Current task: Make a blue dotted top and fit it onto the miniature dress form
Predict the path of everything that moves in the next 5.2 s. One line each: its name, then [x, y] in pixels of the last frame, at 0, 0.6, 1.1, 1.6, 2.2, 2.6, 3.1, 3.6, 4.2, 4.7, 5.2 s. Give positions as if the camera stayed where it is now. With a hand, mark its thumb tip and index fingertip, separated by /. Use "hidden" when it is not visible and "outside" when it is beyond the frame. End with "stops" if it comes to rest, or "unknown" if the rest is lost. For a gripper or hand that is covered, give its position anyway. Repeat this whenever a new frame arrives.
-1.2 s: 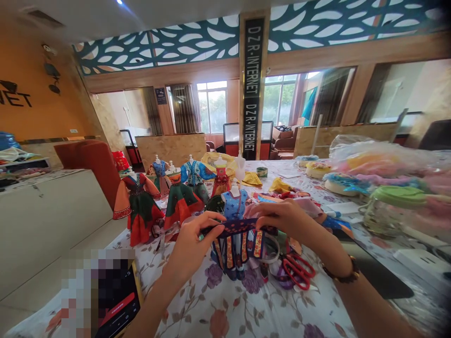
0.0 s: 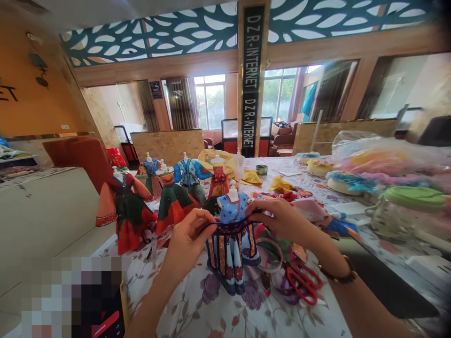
purple dotted waistband with hanging strips: [232, 238] [231, 236] [232, 235] [230, 232] [239, 238] [241, 245] [237, 242] [236, 239] [234, 238] stops
left hand: [216, 225]/[213, 223] [221, 220]/[215, 215] [225, 217]/[219, 210] [219, 218]/[213, 213] [224, 237]/[216, 229] [226, 242]/[219, 233] [219, 232]/[214, 227] [219, 225]/[215, 221] [220, 222]/[215, 217] [223, 219]/[216, 213] [225, 217]/[221, 211]
right hand: [250, 216]/[246, 221] [247, 212]/[241, 220] [240, 210]/[236, 219] [250, 209]/[247, 209] [262, 215]/[256, 215] [270, 224]/[265, 225] [264, 219]/[260, 221] [259, 215]/[255, 217] [251, 212]/[248, 212] [239, 210]/[238, 221] [235, 214]/[226, 220]

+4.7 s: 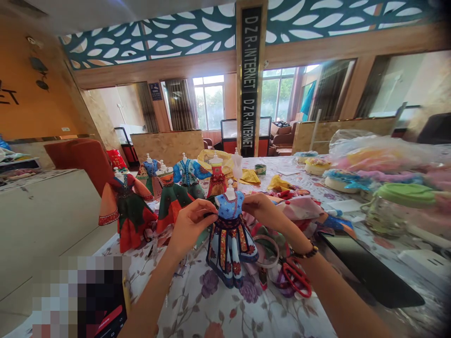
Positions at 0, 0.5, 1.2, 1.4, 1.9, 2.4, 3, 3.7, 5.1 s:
miniature dress form with blue dotted top and skirt: [229, 225] [229, 225] [229, 224] [229, 224] [228, 225] [227, 224] [224, 232] [225, 235] [227, 237]
left hand: [220, 216]/[214, 211] [222, 214]/[218, 209] [217, 214]/[219, 206] [217, 213]/[215, 205] [232, 220]/[219, 211] [232, 219]/[217, 207] [226, 229]/[217, 203] [222, 233]/[217, 207] [221, 232]/[227, 206]
right hand: [236, 208]/[235, 218] [233, 211]/[224, 217] [243, 215]/[235, 219] [243, 216]/[236, 221] [241, 214]/[234, 220] [240, 210]/[228, 212] [245, 220]/[242, 222] [243, 221]/[239, 229] [233, 215]/[233, 214]

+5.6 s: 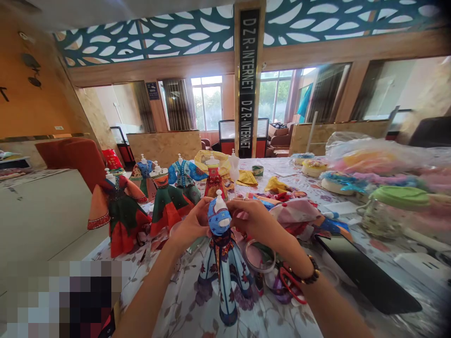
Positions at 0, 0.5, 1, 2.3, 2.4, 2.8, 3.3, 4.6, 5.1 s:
purple dotted waistband with hanging strips: [225, 246] [223, 242] [222, 248] [215, 253] [215, 253] [215, 254] [217, 253] [203, 265] [191, 274]
miniature dress form with blue dotted top and skirt: [222, 242] [220, 237] [210, 242] [210, 240] [210, 241] [211, 241] [213, 241] [196, 254] [184, 263]
red-handled scissors: [291, 284] [291, 284] [291, 284] [291, 284] [291, 284] [291, 284] [291, 284] [291, 284] [301, 278]
left hand: [219, 237]/[217, 205] [216, 226]/[215, 219] [213, 236]/[216, 226] [211, 232]/[207, 212] [212, 233]/[207, 211] [211, 232]/[206, 210] [211, 233]/[203, 209] [197, 239]/[183, 215] [180, 247]/[169, 228]
right hand: [228, 221]/[218, 218] [224, 218]/[219, 221] [215, 229]/[212, 228] [220, 230]/[217, 229] [219, 229]/[218, 229] [220, 229]/[217, 228] [218, 235]/[218, 232] [302, 270]/[299, 266] [311, 271]/[305, 270]

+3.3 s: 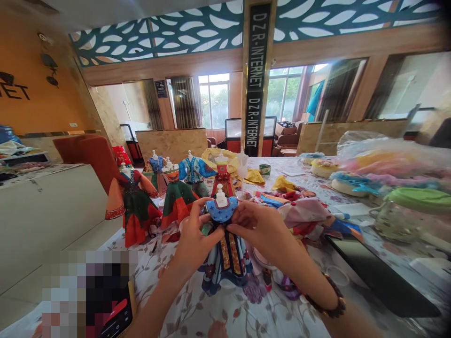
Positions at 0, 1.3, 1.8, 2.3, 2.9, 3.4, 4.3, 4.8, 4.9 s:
purple dotted waistband with hanging strips: [229, 245] [216, 255] [204, 263] [208, 259] [232, 253] [236, 255] [236, 245] stops
miniature dress form with blue dotted top and skirt: [225, 233] [210, 245] [197, 253] [202, 250] [223, 241] [230, 240] [234, 242] [230, 239] [230, 238]
red-handled scissors: [301, 281] [301, 281] [312, 272] hidden hidden hidden [317, 268] stops
small white piece of tape: hidden hidden hidden hidden [263, 247] [245, 230] [242, 228] [237, 230] [237, 229]
left hand: [223, 226]/[215, 202] [210, 230]/[196, 208] [194, 237]/[183, 219] [196, 234]/[184, 218] [227, 232]/[210, 206] [233, 232]/[219, 207] [231, 232]/[232, 207] [225, 223]/[232, 212] [226, 224]/[231, 216]
right hand: [229, 228]/[230, 225] [311, 267]/[307, 263] [319, 269]/[314, 268] unknown

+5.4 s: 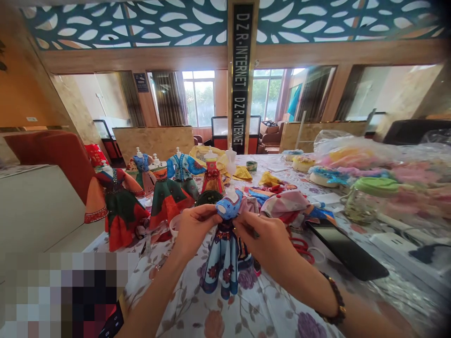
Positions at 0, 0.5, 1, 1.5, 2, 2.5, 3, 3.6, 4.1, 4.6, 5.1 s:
left hand: [225, 217]/[226, 209] [229, 222]/[223, 211] [228, 221]/[220, 210] [229, 221]/[220, 211] [228, 220]/[223, 209] [228, 216]/[221, 207] [230, 219]/[221, 205] [233, 220]/[227, 203] [232, 220]/[225, 202] [230, 223]/[219, 203] [236, 226]/[224, 202]
right hand: [238, 220]/[238, 232] [238, 220]/[233, 228] [244, 227]/[232, 224] [247, 218]/[235, 216] [240, 222]/[236, 228] [234, 224]/[231, 233] [230, 220]/[228, 226] [246, 224]/[233, 222] [239, 222]/[231, 229] [239, 211]/[231, 217] [237, 208]/[229, 211]

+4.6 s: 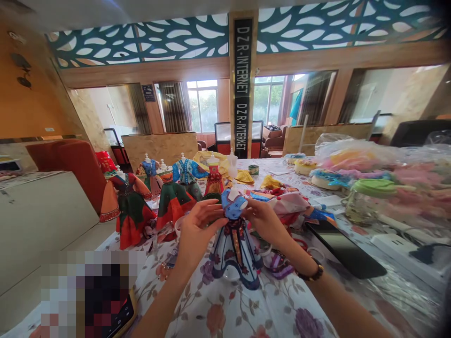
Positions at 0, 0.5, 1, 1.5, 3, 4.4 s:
purple dotted waistband with hanging strips: [235, 235] [238, 235] [229, 233] [224, 234] [228, 239] [228, 239]
miniature dress form with blue dotted top and skirt: [235, 229] [233, 228] [223, 228] [220, 230] [226, 233] [226, 233]
left hand: [229, 220]/[220, 202] [235, 223]/[225, 201] [227, 219]/[213, 203] [225, 237]/[210, 207] [167, 275]/[174, 279] [161, 270]/[168, 271]
right hand: [238, 209]/[231, 215] [237, 207]/[229, 210] [273, 210]/[269, 209] [277, 233]/[270, 232] [261, 252]/[257, 249] [176, 289]/[168, 281]

